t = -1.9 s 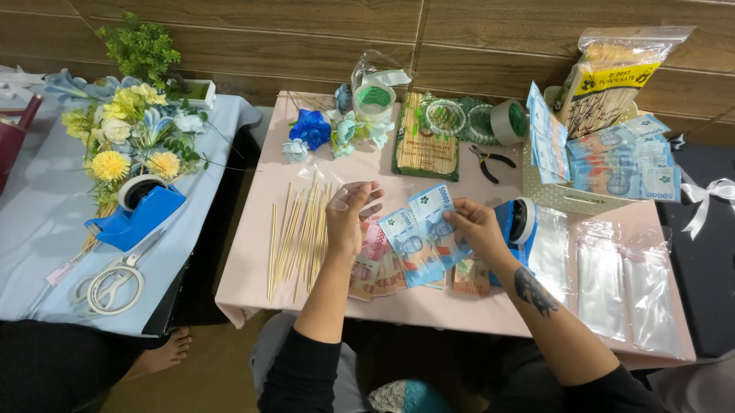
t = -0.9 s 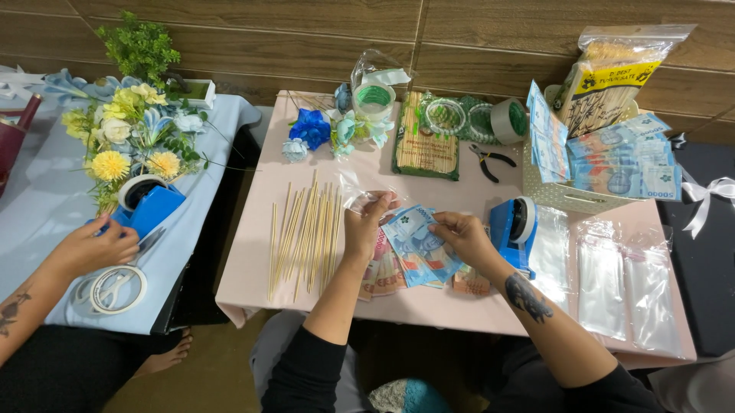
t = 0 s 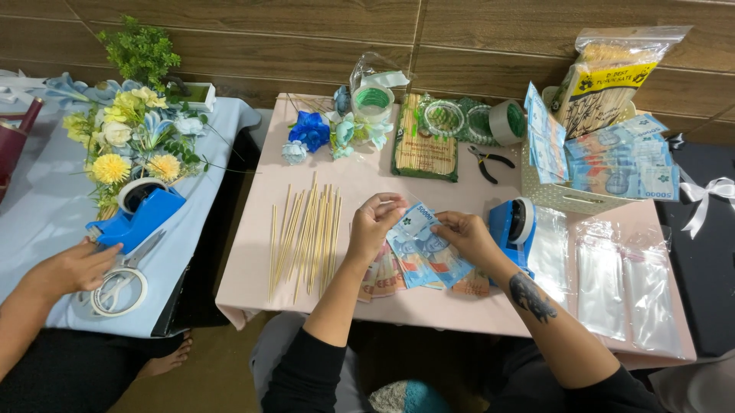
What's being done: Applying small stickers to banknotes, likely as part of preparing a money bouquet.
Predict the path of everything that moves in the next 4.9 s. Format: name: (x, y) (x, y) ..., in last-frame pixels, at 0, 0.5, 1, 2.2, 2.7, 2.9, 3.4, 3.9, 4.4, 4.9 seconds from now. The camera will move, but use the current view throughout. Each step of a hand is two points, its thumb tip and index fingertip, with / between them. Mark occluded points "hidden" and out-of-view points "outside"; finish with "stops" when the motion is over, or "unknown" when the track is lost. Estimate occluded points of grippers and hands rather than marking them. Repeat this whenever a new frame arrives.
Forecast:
blue 50000 rupiah banknote: (438, 242) (414, 209) (419, 208) (416, 209) (416, 209) (416, 209) (409, 210) (402, 209) stops
clear plastic sleeve: (365, 195) (331, 184) (336, 182) (340, 184) (347, 185) (347, 187) (398, 207) stops
left hand: (404, 211)/(401, 199) (371, 192)/(364, 177) (390, 200)/(377, 180) (380, 193)/(370, 181) (386, 196)/(375, 187) (394, 198)/(383, 190) (399, 209)/(391, 213) (389, 209)/(388, 212) (388, 207)/(387, 209) (389, 203)/(390, 204)
right hand: (429, 232)/(423, 225) (450, 222)/(446, 218) (457, 215)/(452, 211) (453, 219)/(448, 215) (452, 219)/(448, 217) (454, 218)/(449, 218) (445, 223)/(442, 219) stops

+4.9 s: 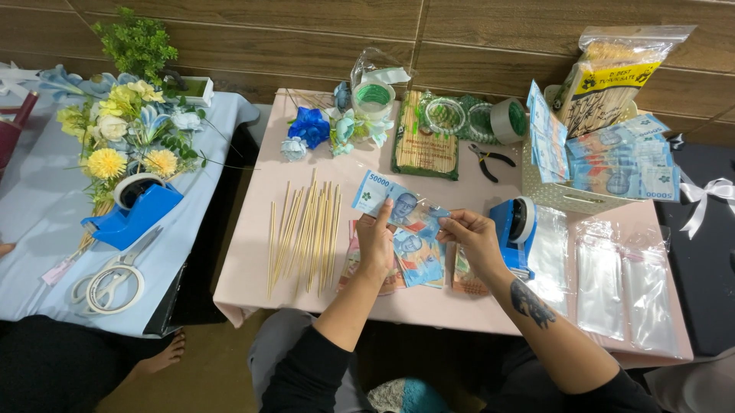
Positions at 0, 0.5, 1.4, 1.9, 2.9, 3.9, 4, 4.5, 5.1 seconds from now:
blue 50000 rupiah banknote: (402, 206) (401, 205) (399, 205) (396, 199) (389, 193) (420, 200) (428, 200) (408, 230) (407, 227)
clear plastic sleeve: (402, 206) (402, 205) (401, 206) (398, 200) (391, 194) (420, 200) (428, 200) (408, 230) (407, 227)
left hand: (389, 202)/(390, 203) (394, 208)/(394, 211) (404, 204)/(405, 202) (394, 196)/(398, 200) (383, 196)/(390, 194) (353, 189)/(357, 180) (330, 187)/(333, 176) (280, 185)/(280, 173) (327, 213)/(329, 213)
right hand: (442, 222)/(440, 220) (443, 222)/(438, 215) (441, 221)/(440, 226) (453, 215)/(444, 213) (455, 215)/(452, 214) (459, 211)/(459, 214) (459, 209)/(458, 210) (406, 260)/(413, 249) (401, 259)/(396, 232)

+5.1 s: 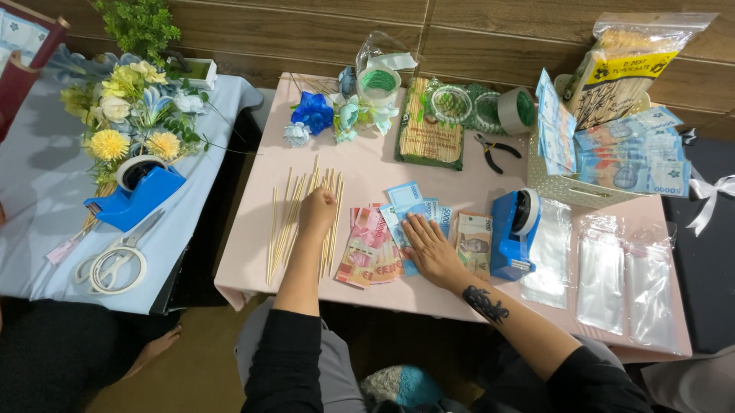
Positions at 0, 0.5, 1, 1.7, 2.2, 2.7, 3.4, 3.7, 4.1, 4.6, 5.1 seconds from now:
blue 50000 rupiah banknote: (412, 218) (412, 218) (421, 220) (439, 206) (455, 191) (458, 193) (460, 193) (458, 193) (456, 195) (456, 197) (448, 190)
clear plastic sleeve: (412, 218) (412, 218) (421, 220) (439, 206) (455, 191) (458, 193) (460, 193) (458, 193) (456, 195) (456, 197) (448, 190)
bamboo skewer: hidden hidden hidden (420, 189) (441, 214) (446, 222) (449, 225) (446, 227) (445, 228) (445, 227) (438, 221)
left hand: (331, 200)/(333, 200) (327, 208)/(328, 211) (331, 210)/(329, 212) (414, 217)/(414, 212) (437, 228)/(435, 227) (452, 227)/(442, 208) (451, 232)/(447, 225) (449, 228)/(445, 219) (447, 228)/(443, 220) (445, 227)/(442, 217) (436, 223)/(432, 214)
right hand: (405, 249)/(401, 222) (405, 249)/(402, 222) (403, 250)/(428, 210) (439, 209)/(441, 198) (451, 191)/(452, 184) (453, 192)/(459, 182) (456, 192)/(463, 181) (455, 193)/(460, 182) (453, 195)/(458, 186) (460, 192)/(463, 183) (539, 245)/(541, 243)

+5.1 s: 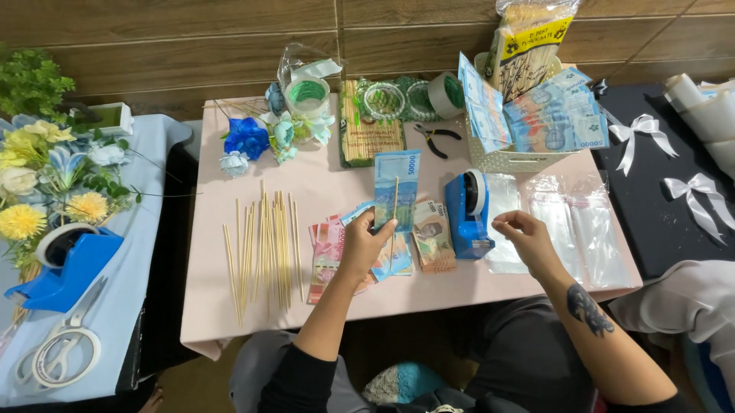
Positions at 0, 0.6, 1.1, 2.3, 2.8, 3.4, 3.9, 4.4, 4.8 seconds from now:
blue 50000 rupiah banknote: (396, 190) (396, 190) (397, 191) (401, 194) (403, 194) (403, 195) (407, 197) (419, 199) (432, 187)
clear plastic sleeve: (396, 190) (396, 190) (397, 191) (401, 194) (403, 194) (403, 195) (407, 197) (419, 199) (432, 187)
bamboo skewer: (394, 223) (395, 222) (396, 223) (397, 224) (396, 225) (398, 226) (401, 228) (411, 234) (418, 230)
left hand: (392, 225)/(386, 217) (392, 225)/(384, 218) (393, 224)/(386, 218) (394, 229)/(386, 220) (394, 226)/(387, 216) (395, 227)/(386, 216) (402, 230)/(398, 220) (411, 236)/(410, 227) (414, 242)/(412, 232)
right hand: (492, 224)/(494, 221) (485, 239)/(484, 240) (487, 239)/(486, 244) (452, 260)/(450, 262) (413, 195)/(419, 195) (410, 189)/(416, 192) (435, 174)/(436, 161) (412, 189)/(419, 204) (420, 173)/(425, 185)

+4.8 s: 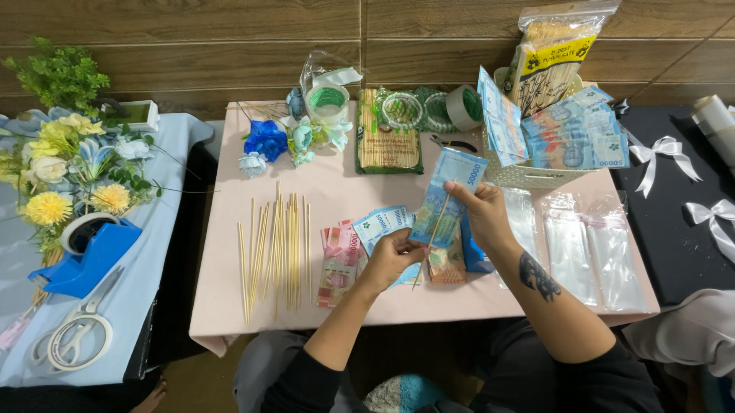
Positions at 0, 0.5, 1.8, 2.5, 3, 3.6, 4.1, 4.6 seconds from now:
blue 50000 rupiah banknote: (448, 197) (438, 189) stops
clear plastic sleeve: (448, 197) (438, 189) stops
bamboo skewer: (432, 239) (426, 225) stops
right hand: (437, 183)/(442, 194) (502, 185)/(493, 178) (502, 247)/(501, 251) (498, 263)/(499, 270) (490, 272)/(493, 277) (448, 209)/(452, 211) (434, 210)/(439, 214) (434, 208)/(441, 211)

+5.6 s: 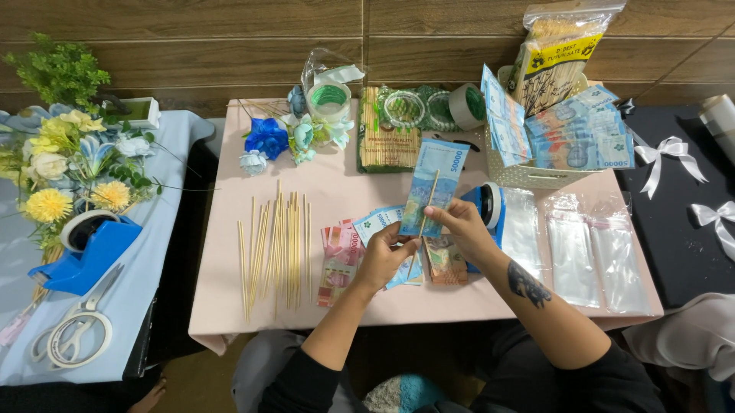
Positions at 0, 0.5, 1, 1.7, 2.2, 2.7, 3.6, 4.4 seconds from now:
blue 50000 rupiah banknote: (434, 188) (437, 190) (445, 201) (412, 209) (412, 214) (639, 113) (516, 123) (508, 115)
clear plastic sleeve: (434, 188) (437, 190) (445, 201) (412, 209) (412, 214) (639, 113) (516, 123) (508, 115)
bamboo skewer: (423, 225) (426, 226) (433, 241) (412, 267) (417, 267) hidden hidden hidden
left hand: (423, 243)/(420, 235) (424, 246)/(422, 238) (432, 257)/(432, 250) (412, 230)/(407, 228) (411, 231)/(403, 239) (362, 206)/(368, 203) (352, 201)/(358, 198) (357, 201)/(363, 199)
right hand: (419, 207)/(427, 220) (430, 212)/(441, 233) (448, 203)/(418, 189) (409, 217)/(419, 217) (424, 217)/(420, 214) (640, 133)/(648, 139) (540, 117)/(543, 130) (519, 136)/(504, 121)

